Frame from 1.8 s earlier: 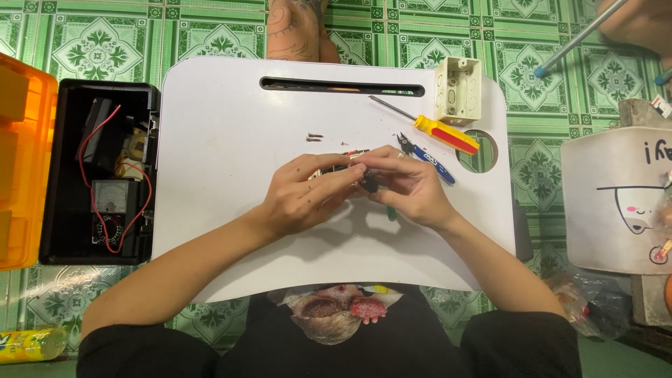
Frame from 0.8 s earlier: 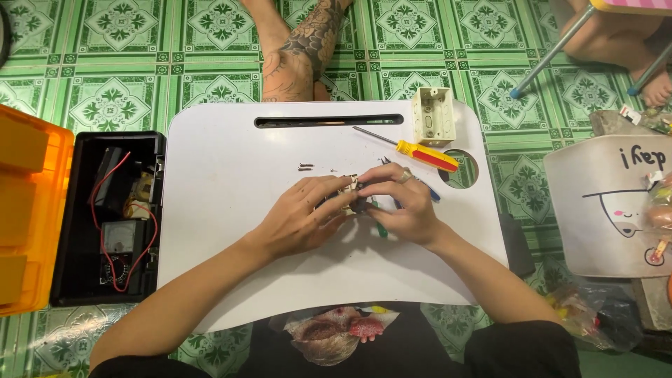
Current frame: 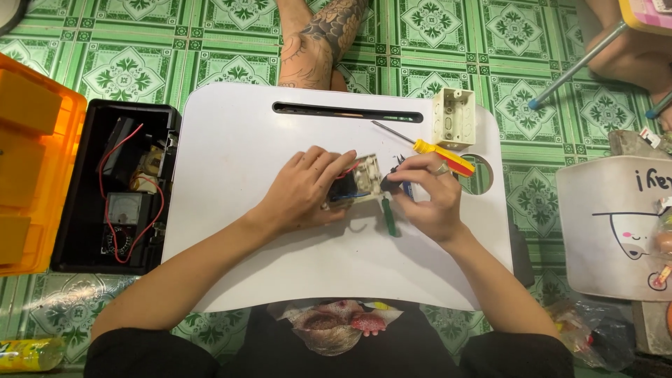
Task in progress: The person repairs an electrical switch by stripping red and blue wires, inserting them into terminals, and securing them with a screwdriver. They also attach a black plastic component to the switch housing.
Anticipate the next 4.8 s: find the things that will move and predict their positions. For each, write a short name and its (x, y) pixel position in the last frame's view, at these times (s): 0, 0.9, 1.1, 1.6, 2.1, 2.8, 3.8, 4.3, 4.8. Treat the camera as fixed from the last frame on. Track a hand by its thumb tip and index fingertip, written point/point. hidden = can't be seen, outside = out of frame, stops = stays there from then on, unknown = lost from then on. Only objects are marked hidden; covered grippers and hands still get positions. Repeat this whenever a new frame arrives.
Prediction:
cream switch plate with red and blue wires: (352, 183) (357, 185) (358, 187) (361, 188) (363, 189) (355, 201) (340, 201) stops
black plastic switch component: (388, 185) (372, 193) (372, 195) (374, 195) (375, 192) (366, 198) (355, 196) stops
left hand: (341, 208)/(355, 150) (352, 198)/(362, 191) (348, 200)/(362, 193) (350, 203)/(366, 196) (353, 197)/(366, 193) (342, 226)/(361, 185) (310, 172)/(324, 136) (330, 164)/(329, 155) (339, 171)/(346, 168)
right hand: (390, 181)/(389, 178) (373, 196)/(377, 193) (375, 199)/(378, 197) (384, 192)/(383, 195) (382, 194)/(378, 196) (374, 200)/(366, 177) (367, 200)/(365, 198) (426, 151)/(426, 145) (436, 165)/(444, 148)

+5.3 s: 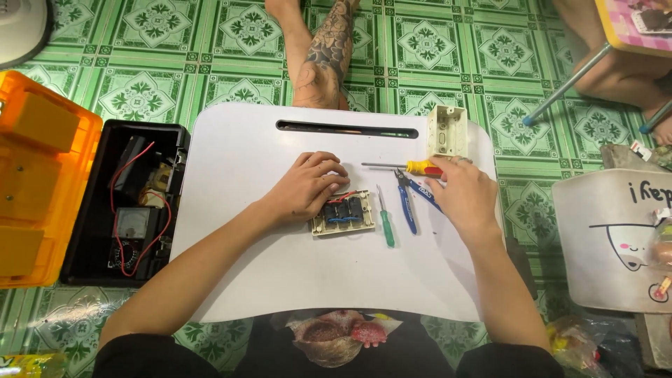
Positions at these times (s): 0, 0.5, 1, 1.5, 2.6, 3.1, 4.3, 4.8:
yellow and red screwdriver: (422, 168) (421, 171) (417, 172) (390, 177) (394, 171) (405, 167) (424, 174) (447, 165)
tiny silver screw: (343, 177) (340, 177) (340, 170) (333, 163) (333, 164) (329, 167) hidden hidden
left hand: (338, 186)/(345, 186) (338, 182)/(342, 178) (334, 169)/(340, 168) (329, 162)/(334, 162) (326, 161)/(336, 162) (327, 164)/(331, 159) (347, 194)/(350, 180) (354, 230)/(349, 186)
right hand: (432, 180)/(434, 163) (430, 183)/(429, 164) (427, 182)/(426, 168) (396, 184)/(401, 171) (402, 177)/(401, 166) (426, 164)/(429, 155) (405, 183)/(405, 168) (428, 172)/(428, 159)

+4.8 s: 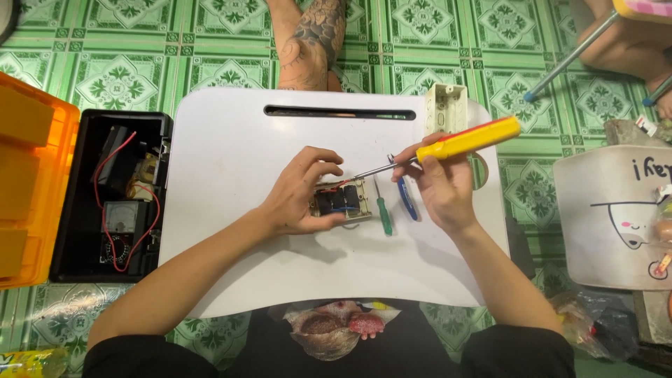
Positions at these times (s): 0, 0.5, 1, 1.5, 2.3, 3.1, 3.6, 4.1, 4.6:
cream switch plate with red and blue wires: (340, 203) (346, 197) stops
yellow and red screwdriver: (446, 148) (426, 159) (411, 169) (413, 169) (393, 193) (389, 181) (389, 186) (391, 190) (394, 183)
left hand: (349, 220)/(342, 173) (345, 216)/(358, 188) (347, 218)/(352, 194) (348, 217)/(351, 195) (351, 217)/(357, 195) (353, 207)/(361, 194) (355, 205)/(361, 192) (354, 210)/(360, 196) (352, 211)/(360, 198)
right hand: (427, 156)/(426, 142) (400, 176)/(400, 157) (385, 188)/(383, 167) (385, 189)/(384, 168) (366, 203)/(369, 202) (368, 199)/(370, 190) (367, 204)/(371, 200) (369, 208)/(376, 202) (368, 205)/(374, 196)

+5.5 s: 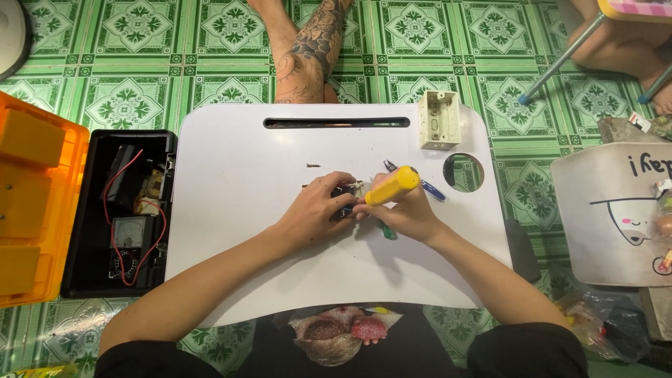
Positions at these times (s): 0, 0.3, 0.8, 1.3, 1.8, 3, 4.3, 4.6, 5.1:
yellow and red screwdriver: (385, 190) (378, 192) (383, 189) (380, 191) (387, 191) (388, 186) (379, 195) (381, 208) (374, 198)

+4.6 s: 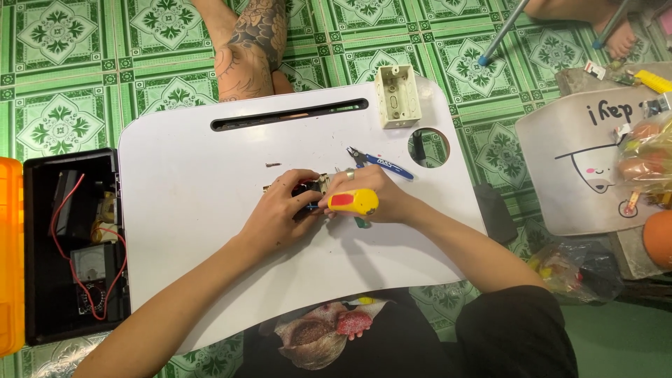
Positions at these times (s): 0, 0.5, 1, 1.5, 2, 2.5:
yellow and red screwdriver: (346, 202) (338, 193) (343, 179) (344, 182) (343, 188) (342, 191)
right hand: (327, 217)/(324, 208) (321, 209)/(322, 206) (318, 205)/(322, 191) (321, 208)/(326, 193) (321, 209)/(328, 200) (319, 209)/(321, 203)

